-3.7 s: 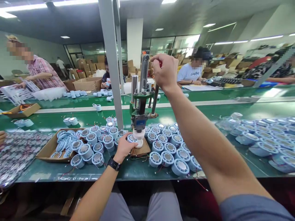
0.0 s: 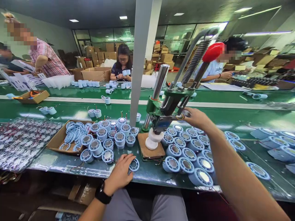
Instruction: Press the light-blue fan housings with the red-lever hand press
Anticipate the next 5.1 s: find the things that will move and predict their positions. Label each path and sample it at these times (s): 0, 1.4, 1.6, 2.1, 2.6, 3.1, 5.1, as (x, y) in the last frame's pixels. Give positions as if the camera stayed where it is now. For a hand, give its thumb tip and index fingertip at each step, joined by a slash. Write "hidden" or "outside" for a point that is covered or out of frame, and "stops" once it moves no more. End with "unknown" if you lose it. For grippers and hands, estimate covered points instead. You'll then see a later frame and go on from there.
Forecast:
red-knobbed press lever: (199, 77) (199, 77) (199, 77) (187, 81) (191, 153) (194, 83) (198, 79)
light-blue fan housing: (185, 114) (144, 169) (145, 168) (151, 141) (150, 142) (256, 182) (256, 182)
light-blue slotted ring cover: (134, 165) (145, 166) (145, 167) hidden hidden hidden hidden
left hand: (130, 172)/(136, 158) (144, 173)/(142, 155) (148, 173)/(144, 159) (159, 142)/(155, 132) (156, 146)/(148, 129) (144, 161)/(142, 146) (130, 161)/(137, 157)
right hand: (188, 121)/(185, 115) (148, 176)/(146, 157) (163, 168)/(156, 148) (198, 43)/(192, 52) (224, 204)/(214, 196) (212, 85)/(229, 56) unknown

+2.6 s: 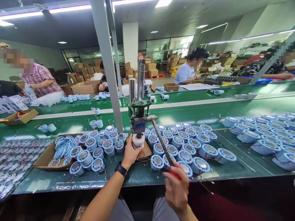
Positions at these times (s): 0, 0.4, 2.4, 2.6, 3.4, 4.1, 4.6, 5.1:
red-knobbed press lever: (164, 147) (154, 91) (155, 88) (155, 88) (155, 88) (155, 88) (153, 91) hidden
light-blue fan housing: (137, 145) (219, 163) stops
light-blue fan housing: hidden hidden hidden hidden (136, 171) (130, 172) (135, 142) (138, 146)
light-blue slotted ring cover: hidden hidden (127, 168) (127, 168) (130, 170) (130, 170) (135, 139) hidden
left hand: (142, 147)/(134, 133) (131, 163)/(128, 149) (120, 167)/(126, 162) (125, 171)/(128, 161) (129, 175)/(127, 156) (132, 178)/(130, 162) (140, 145)/(137, 135) (143, 149)/(135, 134)
right hand: (185, 182)/(176, 177) (158, 92)/(162, 73) unknown

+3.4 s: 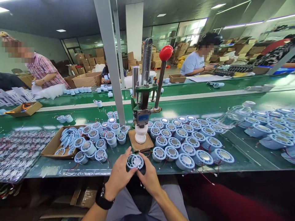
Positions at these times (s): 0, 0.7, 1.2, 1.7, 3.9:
light-blue fan housing: (138, 163) (132, 163) (137, 135) (141, 139) (253, 167)
light-blue slotted ring cover: (132, 161) (132, 161) (137, 132) hidden (255, 165)
left hand: (131, 166)/(130, 148) (134, 169)/(132, 154) (142, 138)/(139, 128) (146, 142)/(138, 127) unknown
right hand: (139, 170)/(138, 155) (139, 171)/(132, 153) (155, 44)/(150, 54) unknown

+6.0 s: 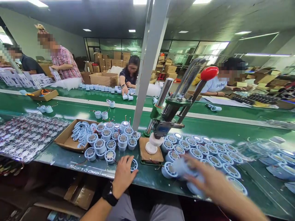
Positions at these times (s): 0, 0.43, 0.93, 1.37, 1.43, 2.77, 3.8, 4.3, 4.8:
red-knobbed press lever: (195, 96) (195, 96) (195, 96) (195, 96) (195, 96) (210, 153) (195, 93) stops
light-blue fan housing: (187, 168) (142, 172) (154, 174) (148, 173) (148, 173) (152, 146) (148, 172) hidden hidden
light-blue fan housing: (173, 169) (129, 155) (129, 155) (129, 155) (129, 155) (129, 155) (130, 155) (133, 154) (130, 157)
light-blue slotted ring cover: (133, 165) (117, 177) (138, 173) (147, 171) (147, 171) hidden (148, 170) hidden hidden
left hand: (134, 170)/(133, 157) (119, 179)/(115, 165) (138, 180)/(138, 163) (146, 177)/(150, 162) (146, 177)/(149, 161) (157, 150)/(154, 136) (127, 167)/(137, 157) (133, 160)/(132, 152) (79, 134)/(75, 134)
right hand: (185, 169)/(179, 154) (139, 174)/(136, 158) (154, 183)/(150, 169) (149, 180)/(151, 164) (148, 179)/(152, 164) (227, 175)/(215, 168) (145, 177)/(142, 167) unknown

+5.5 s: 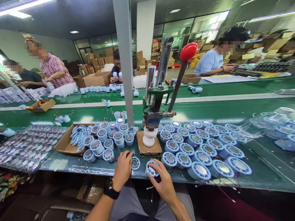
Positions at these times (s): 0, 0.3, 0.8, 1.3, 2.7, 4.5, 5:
red-knobbed press lever: (180, 77) (180, 77) (180, 77) (180, 77) (181, 144) (179, 77) (179, 77)
light-blue fan housing: (153, 169) (154, 168) (144, 165) (142, 166) (149, 140) hidden hidden
light-blue slotted ring cover: (135, 163) (134, 160) (143, 164) (142, 163) hidden hidden hidden
left hand: (131, 160)/(135, 154) (133, 166)/(133, 152) (140, 170)/(143, 152) (139, 171)/(139, 149) (153, 143)/(149, 129) (69, 134)/(69, 137) (132, 169)/(136, 166)
right hand: (150, 172)/(148, 165) (152, 173)/(149, 164) (145, 172)/(144, 156) (143, 171)/(144, 155) (195, 182)/(184, 179) unknown

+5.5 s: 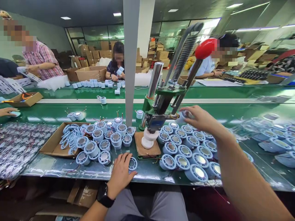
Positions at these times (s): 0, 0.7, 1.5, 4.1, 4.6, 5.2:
light-blue fan housing: (182, 117) (144, 167) (141, 168) (286, 178) (258, 160) hidden
light-blue slotted ring cover: (132, 164) (128, 165) (140, 166) (287, 174) (261, 159) hidden
left hand: (132, 170)/(132, 156) (129, 171)/(124, 155) (138, 173)/(139, 154) unknown
right hand: (181, 119)/(176, 114) (140, 170)/(141, 160) (141, 173)/(143, 153) (260, 168)/(290, 171) (184, 117)/(184, 111) (189, 124)/(182, 119)

